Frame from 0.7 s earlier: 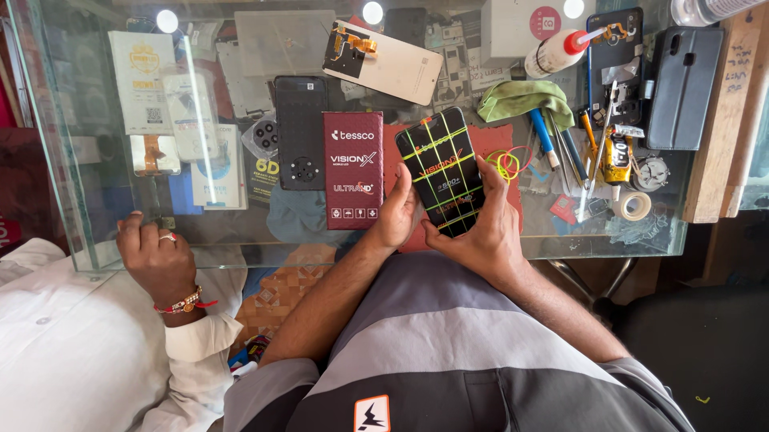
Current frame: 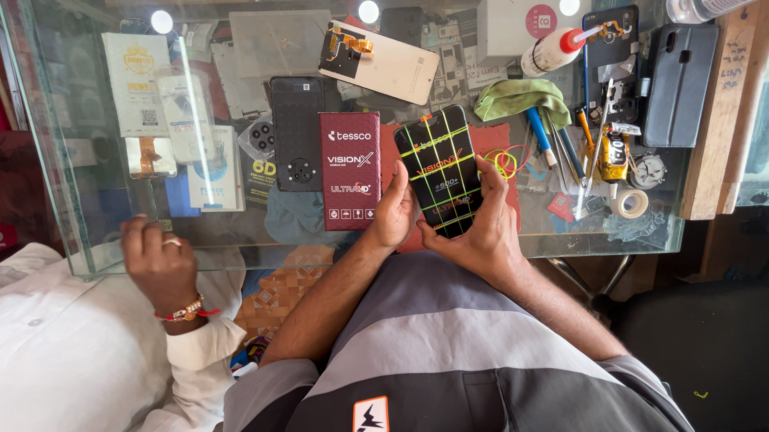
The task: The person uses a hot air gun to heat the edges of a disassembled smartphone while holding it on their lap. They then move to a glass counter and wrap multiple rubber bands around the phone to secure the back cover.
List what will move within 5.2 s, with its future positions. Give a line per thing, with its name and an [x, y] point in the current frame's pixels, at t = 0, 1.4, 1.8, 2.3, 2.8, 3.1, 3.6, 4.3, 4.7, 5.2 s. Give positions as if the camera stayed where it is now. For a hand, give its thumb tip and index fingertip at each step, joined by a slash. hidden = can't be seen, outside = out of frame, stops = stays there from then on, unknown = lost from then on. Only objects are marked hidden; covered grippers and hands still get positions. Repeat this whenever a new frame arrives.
black smartphone wrapped in green rubber bands: [441, 172] [485, 200] [459, 186] [437, 182] [437, 184] [437, 184] [436, 184] [438, 183] [437, 179] [437, 175]
left hand: [397, 161]/[445, 152] [444, 195]/[450, 139] [379, 182]/[430, 136] [370, 164]/[469, 144] [370, 161]/[473, 146] [368, 161]/[473, 149] [368, 160]/[473, 147] [368, 158]/[473, 149] [368, 149]/[470, 147] [369, 140]/[462, 139]
right hand: [424, 223]/[483, 157] [553, 236]/[459, 213] [462, 239]/[472, 169] [432, 233]/[487, 163] [431, 235]/[486, 164] [430, 236]/[488, 164] [431, 236]/[485, 164] [430, 233]/[487, 163] [430, 237]/[485, 159] [427, 237]/[482, 154]

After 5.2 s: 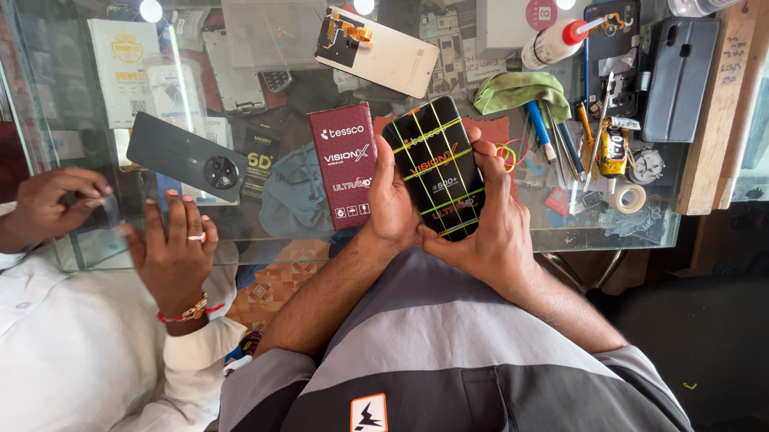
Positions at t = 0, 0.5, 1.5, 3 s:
black smartphone wrapped in green rubber bands: [439, 169] [435, 170] [457, 199] [438, 151]
left hand: [370, 132]/[466, 132] [364, 126]/[469, 131] [383, 159]/[497, 159] [144, 222]/[131, 207]
right hand: [427, 232]/[485, 148] [427, 253]/[481, 157] [491, 243]/[520, 196] [496, 157]/[497, 177]

